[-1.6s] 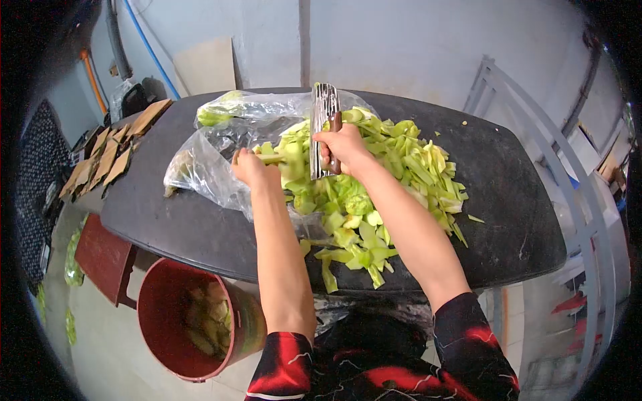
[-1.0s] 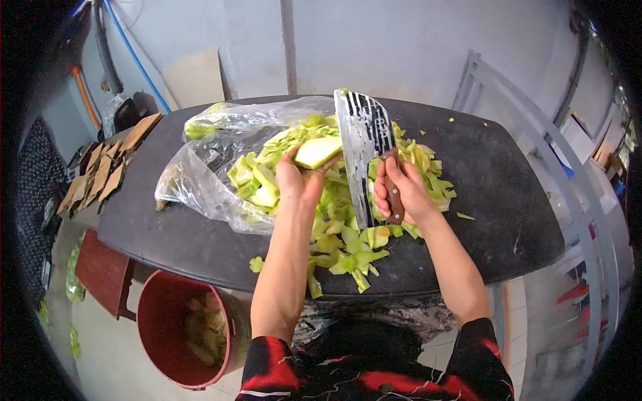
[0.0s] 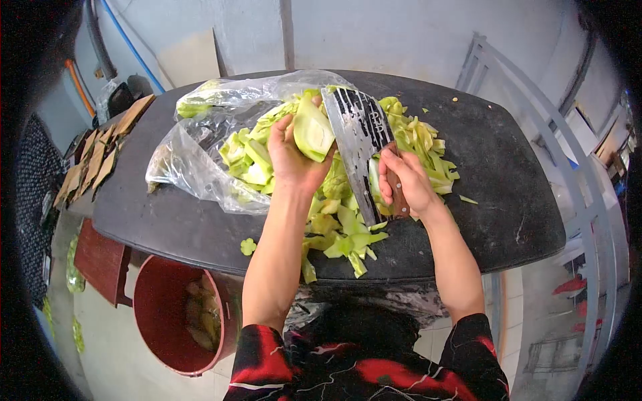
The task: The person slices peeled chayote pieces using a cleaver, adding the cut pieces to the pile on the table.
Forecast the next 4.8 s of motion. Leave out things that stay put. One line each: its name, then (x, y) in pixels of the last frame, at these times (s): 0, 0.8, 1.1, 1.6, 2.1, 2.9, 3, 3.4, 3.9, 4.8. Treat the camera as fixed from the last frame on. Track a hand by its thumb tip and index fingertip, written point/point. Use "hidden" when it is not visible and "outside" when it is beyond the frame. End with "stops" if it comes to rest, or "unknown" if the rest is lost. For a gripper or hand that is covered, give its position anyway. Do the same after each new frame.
cleaver with wooden handle: (361, 145) (361, 148) (365, 146) (365, 142) (302, 177) (308, 161) (317, 152) (354, 126) (339, 151) (392, 106)
peeled chayote wedge: (312, 128) (326, 138) (329, 140) (335, 145) (280, 134) (302, 134) (311, 135) (304, 130) (228, 194) (157, 272)
left hand: (287, 114)/(311, 98) (302, 112)/(322, 107) (308, 113)/(332, 109) (311, 113)/(335, 108) (240, 132)/(264, 107) (280, 133)/(291, 107) (283, 129)/(296, 105) (278, 112)/(299, 98) (328, 138)/(321, 120) (160, 261)/(158, 254)
right hand: (385, 151)/(384, 171) (381, 157)/(384, 183) (382, 156)/(382, 183) (385, 150)/(385, 176) (343, 207)/(346, 193) (342, 202)/(352, 190) (340, 196)/(354, 185) (363, 153)/(373, 157) (377, 174)/(386, 170) (402, 142)/(411, 146)

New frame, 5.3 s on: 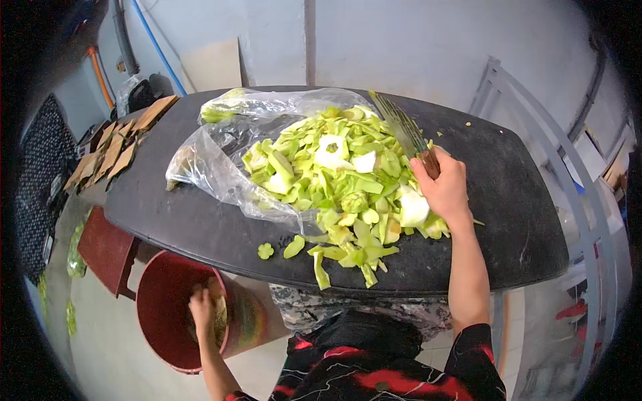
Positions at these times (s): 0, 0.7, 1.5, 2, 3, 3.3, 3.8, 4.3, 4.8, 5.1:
cleaver with wooden handle: (404, 130) (396, 146) (389, 101) (406, 112) (379, 146) (380, 156) (375, 159) (376, 156) (336, 157) (322, 175)
peeled chayote wedge: (281, 167) (281, 167) (316, 150) (289, 152) (324, 117) (341, 122) (339, 128) (357, 138) (328, 122) (317, 124)
left hand: (205, 290)/(207, 296) (280, 174)/(294, 163) (301, 145)/(297, 139) (291, 161)/(279, 151) (293, 110)/(316, 105) (312, 111)/(338, 108) (313, 116)/(336, 115) (327, 123)/(355, 122) (285, 127)/(310, 115) (268, 139)/(288, 114)
right hand: (416, 160)/(427, 167) (414, 174)/(426, 177) (406, 127)/(418, 134) (417, 133)/(421, 139) (405, 152)/(398, 166) (404, 164)/(400, 177) (396, 169)/(398, 184) (394, 167)/(394, 184) (370, 193)/(381, 184) (361, 207)/(364, 190)

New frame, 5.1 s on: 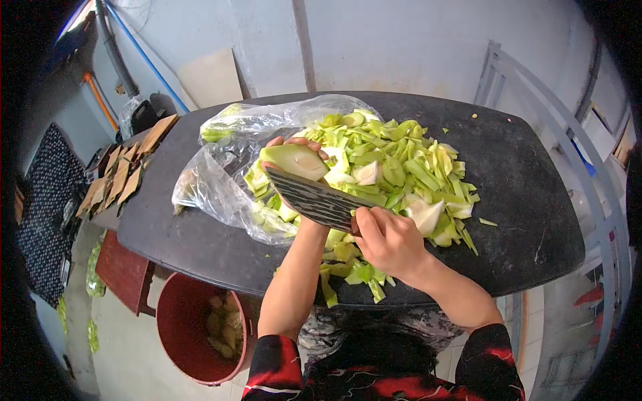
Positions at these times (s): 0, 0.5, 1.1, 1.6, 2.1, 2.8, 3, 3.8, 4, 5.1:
cleaver with wooden handle: (316, 200) (320, 186) (367, 157) (374, 146) (389, 147) (371, 171) (370, 170) (358, 178) (362, 177) (377, 157)
peeled chayote wedge: (295, 160) (317, 160) (326, 161) (332, 161) (332, 160) (324, 163) (308, 157) (309, 158) (309, 159) (335, 165)
left hand: (258, 167)/(277, 138) (291, 161)/(304, 141) (295, 144)/(320, 134) (310, 136)/(333, 133) (315, 136)/(318, 141) (310, 137)/(327, 139) (289, 138)/(315, 131) (285, 136)/(309, 128) (287, 137)/(311, 131) (302, 145)/(335, 129)
right hand: (360, 229)/(361, 213) (359, 219)/(361, 201) (379, 184)/(388, 185) (387, 178)/(401, 180) (399, 171)/(410, 174) (382, 182)/(388, 192) (386, 183)/(391, 196) (382, 188)/(385, 202) (384, 186)/(388, 200) (394, 171)/(392, 187)

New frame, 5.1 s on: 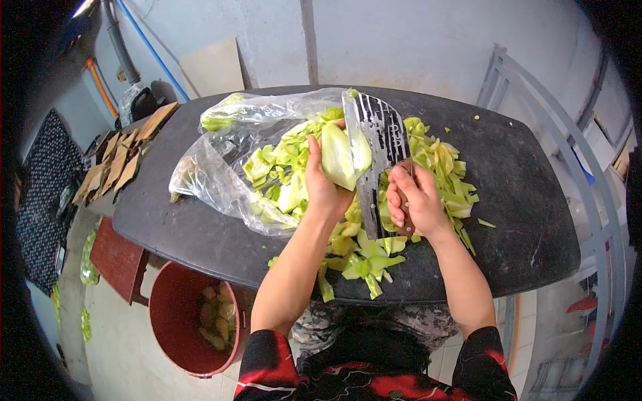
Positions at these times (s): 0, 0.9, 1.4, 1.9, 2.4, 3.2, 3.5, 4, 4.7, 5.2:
cleaver with wooden handle: (381, 150) (376, 162) (373, 159) (372, 150) (401, 139) (386, 151) (390, 156) (396, 148) (390, 159) (420, 160)
peeled chayote wedge: (338, 156) (331, 157) (341, 159) (345, 150) (328, 149) (326, 148) (292, 150) (175, 289) hidden hidden
left hand: (306, 135)/(340, 121) (303, 133)/(331, 127) (311, 135)/(341, 131) (332, 135)/(342, 130) (324, 134)/(327, 119) (317, 128)/(323, 121) (266, 127)/(303, 120) (163, 276)/(172, 280) (188, 191)/(186, 184) (224, 118)/(228, 104)
right hand: (398, 166)/(395, 182) (395, 178)/(398, 193) (391, 173)/(392, 187) (388, 168)/(388, 180) (412, 162)/(408, 171) (399, 168)/(399, 182) (405, 174)/(405, 185) (413, 177)/(424, 186) (404, 189)/(412, 189) (428, 186)/(434, 186)

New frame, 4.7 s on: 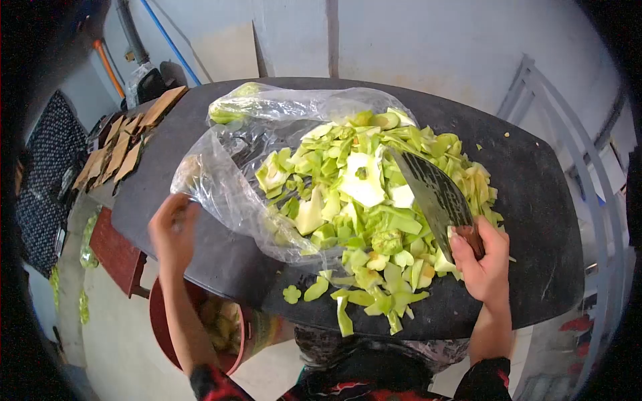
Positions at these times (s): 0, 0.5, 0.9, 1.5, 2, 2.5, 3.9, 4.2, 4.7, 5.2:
cleaver with wooden handle: (439, 200) (465, 197) (483, 191) (572, 132) (555, 131) (564, 153) (419, 184) (443, 167) (412, 215) (372, 212)
whole green chayote: (226, 113) (238, 111) (244, 108) (236, 118) (236, 125) (228, 144) (394, 183) (395, 178) (380, 158) (370, 159)
left hand: (191, 207)/(188, 199) (235, 111)/(241, 95) (235, 112)/(247, 100) (231, 121)/(241, 112) (234, 118)/(223, 103) (237, 149)/(223, 143) (398, 208)/(375, 155) (393, 209)/(382, 157) (338, 168)/(366, 163) (324, 176)/(362, 174)
right hand: (451, 239)/(458, 237) (472, 232)/(476, 229) (489, 215)/(490, 212) (581, 190)/(564, 176) (574, 187)/(558, 174) (578, 212)/(563, 201) (444, 199)/(447, 204) (469, 196)/(470, 191) (443, 234)/(450, 235) (418, 222)/(423, 223)

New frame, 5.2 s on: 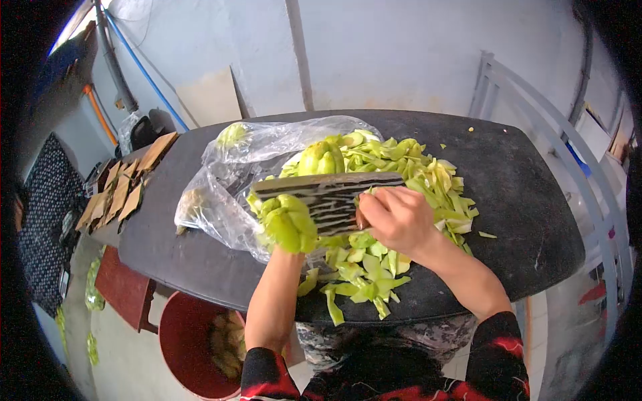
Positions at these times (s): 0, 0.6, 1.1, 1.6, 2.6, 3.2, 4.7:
cleaver with wooden handle: (329, 200) (366, 137) (342, 185) (356, 163) (329, 211) (341, 195) (355, 174)
whole green chayote: (321, 161) (282, 157) (312, 162) (316, 177) (304, 175) (313, 166) (313, 182)
left hand: (294, 184)/(323, 178) (251, 153)/(272, 144) (333, 195)/(312, 158) (334, 198)/(322, 167) (284, 166)/(310, 165) (291, 170)/(314, 165) (290, 167)/(319, 165)
right hand: (368, 203)/(370, 201) (386, 164)/(391, 154) (377, 196)/(377, 194) (387, 176)/(390, 174) (360, 215)/(366, 212) (369, 205)/(375, 203) (394, 193)/(396, 191)

